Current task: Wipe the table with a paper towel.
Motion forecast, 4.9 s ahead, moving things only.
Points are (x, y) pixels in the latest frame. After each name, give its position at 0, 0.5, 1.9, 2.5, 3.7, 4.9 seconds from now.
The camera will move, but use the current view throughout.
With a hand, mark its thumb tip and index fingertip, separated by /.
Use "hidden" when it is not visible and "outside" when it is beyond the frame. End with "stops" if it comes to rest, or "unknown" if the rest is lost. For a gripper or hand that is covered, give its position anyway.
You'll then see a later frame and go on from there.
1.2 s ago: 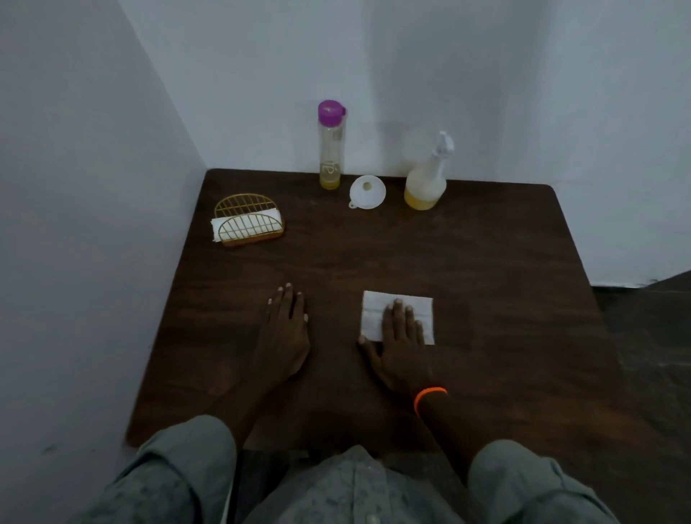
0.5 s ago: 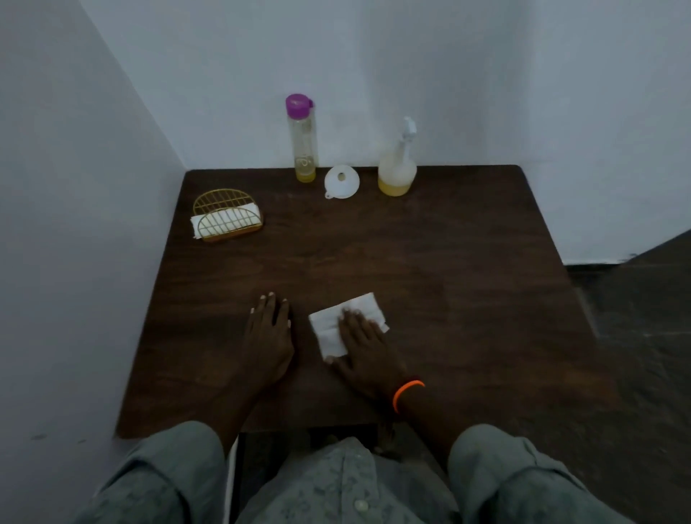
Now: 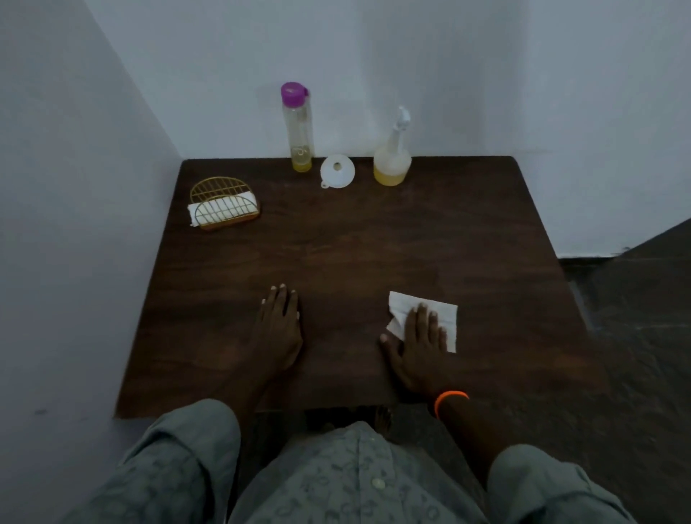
white paper towel: (423, 321) (289, 365) (336, 383) (391, 382) (392, 416) (551, 285)
left hand: (294, 314)/(289, 297) (271, 343)/(258, 310) (295, 343)/(292, 320) (380, 407)/(378, 387) (385, 426)/(388, 409) (547, 261)/(534, 242)
right hand: (385, 335)/(418, 307) (269, 420)/(279, 381) (313, 439)/(328, 389) (409, 412)/(407, 387) (408, 428)/(407, 421) (578, 286)/(587, 278)

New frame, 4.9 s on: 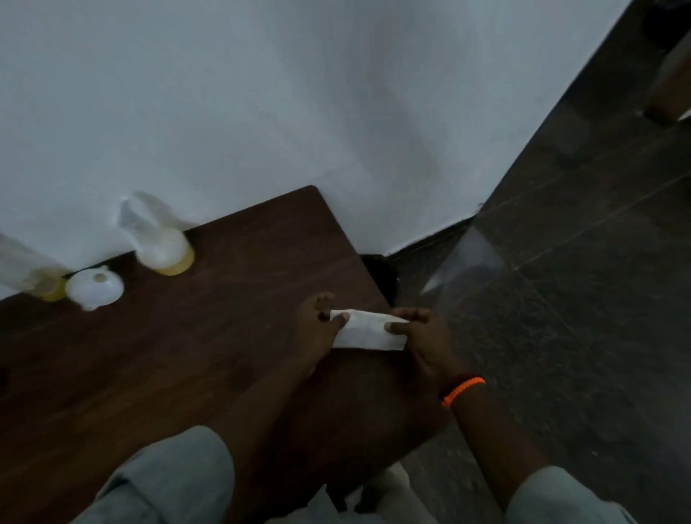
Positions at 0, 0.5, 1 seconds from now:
white paper towel: (368, 331) (393, 251) (375, 272)
left hand: (347, 313)/(333, 293) (376, 238)/(374, 234) (372, 237)/(364, 236)
right hand: (386, 328)/(391, 316) (409, 248)/(411, 245) (389, 274)/(388, 278)

